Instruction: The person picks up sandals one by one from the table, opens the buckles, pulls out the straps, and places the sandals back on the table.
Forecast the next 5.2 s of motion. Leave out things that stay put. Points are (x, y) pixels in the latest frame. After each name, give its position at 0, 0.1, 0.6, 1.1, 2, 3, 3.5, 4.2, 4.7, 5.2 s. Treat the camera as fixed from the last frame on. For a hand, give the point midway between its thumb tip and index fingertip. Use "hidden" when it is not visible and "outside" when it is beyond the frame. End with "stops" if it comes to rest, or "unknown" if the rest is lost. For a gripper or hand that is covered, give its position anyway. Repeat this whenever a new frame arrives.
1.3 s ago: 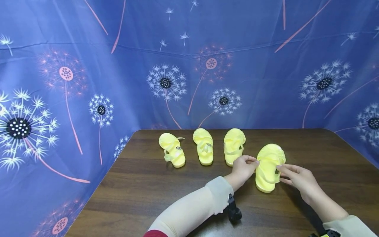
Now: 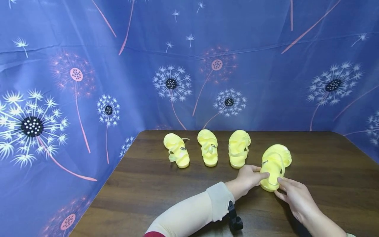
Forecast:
yellow sandal: (275, 167) (275, 166) (275, 164) (275, 161) (277, 157) (278, 153) stops
left hand: (271, 175) (271, 174) (271, 172) (271, 169) (275, 166) (277, 162) (277, 161) (274, 150) (268, 140) unknown
right hand: (283, 178) (283, 177) (282, 174) (284, 171) (287, 166) (290, 162) (291, 162) (297, 150) (283, 137) unknown

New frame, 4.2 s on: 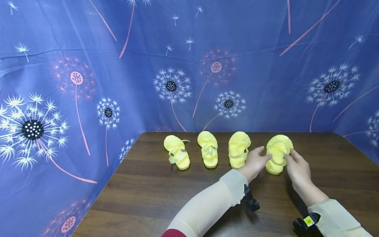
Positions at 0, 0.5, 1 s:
left hand: (274, 152) (268, 141) unknown
right hand: (297, 151) (283, 138) unknown

